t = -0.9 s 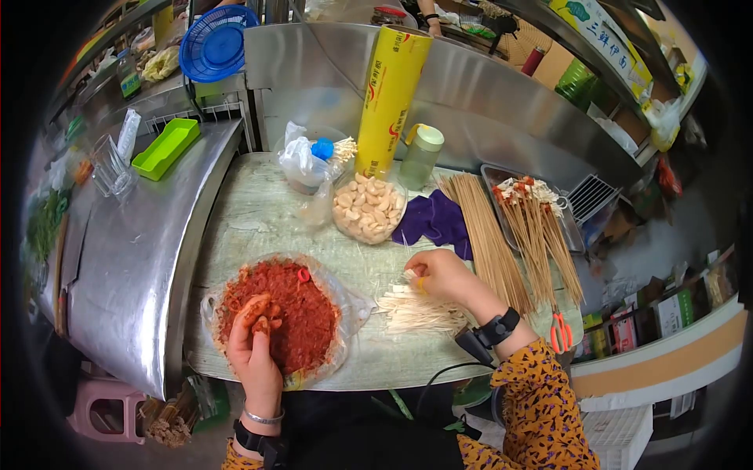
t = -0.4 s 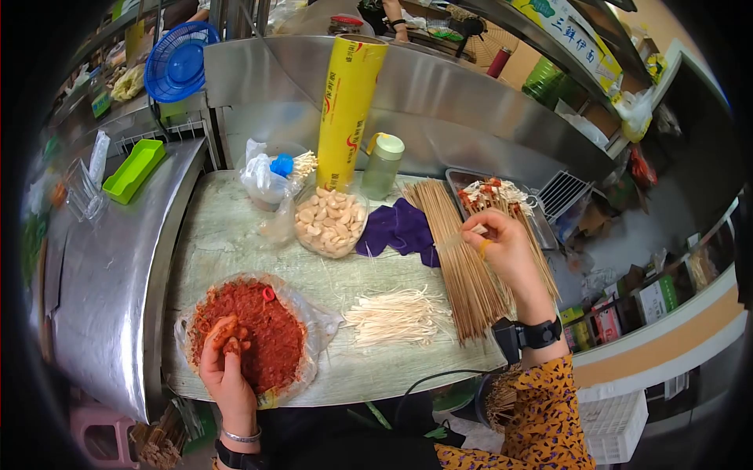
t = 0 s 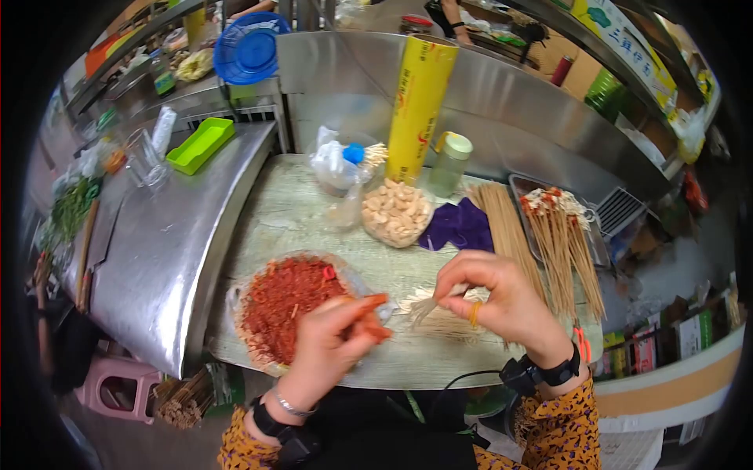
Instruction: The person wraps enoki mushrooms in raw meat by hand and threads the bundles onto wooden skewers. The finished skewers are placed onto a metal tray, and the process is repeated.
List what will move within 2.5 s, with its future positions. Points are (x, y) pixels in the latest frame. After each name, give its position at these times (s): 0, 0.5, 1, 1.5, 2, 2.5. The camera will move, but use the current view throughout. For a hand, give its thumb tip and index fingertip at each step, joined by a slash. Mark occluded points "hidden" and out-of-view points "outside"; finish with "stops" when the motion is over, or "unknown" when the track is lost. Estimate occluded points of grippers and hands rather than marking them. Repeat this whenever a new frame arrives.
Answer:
small bunch of enoki mushrooms: (428, 304) (383, 323) (396, 320) (416, 344) stops
piece of raw red meat: (368, 324) (368, 328) (360, 326) (256, 324) (262, 319) (269, 314)
left hand: (375, 333)/(379, 302) (375, 334)/(382, 313) (365, 337)/(365, 314) (258, 325)/(259, 314) (296, 345)/(297, 338) (267, 305)/(273, 308)
right hand: (449, 300)/(448, 294) (398, 338)/(399, 325) (388, 331)/(385, 317) (410, 350)/(413, 342) stops

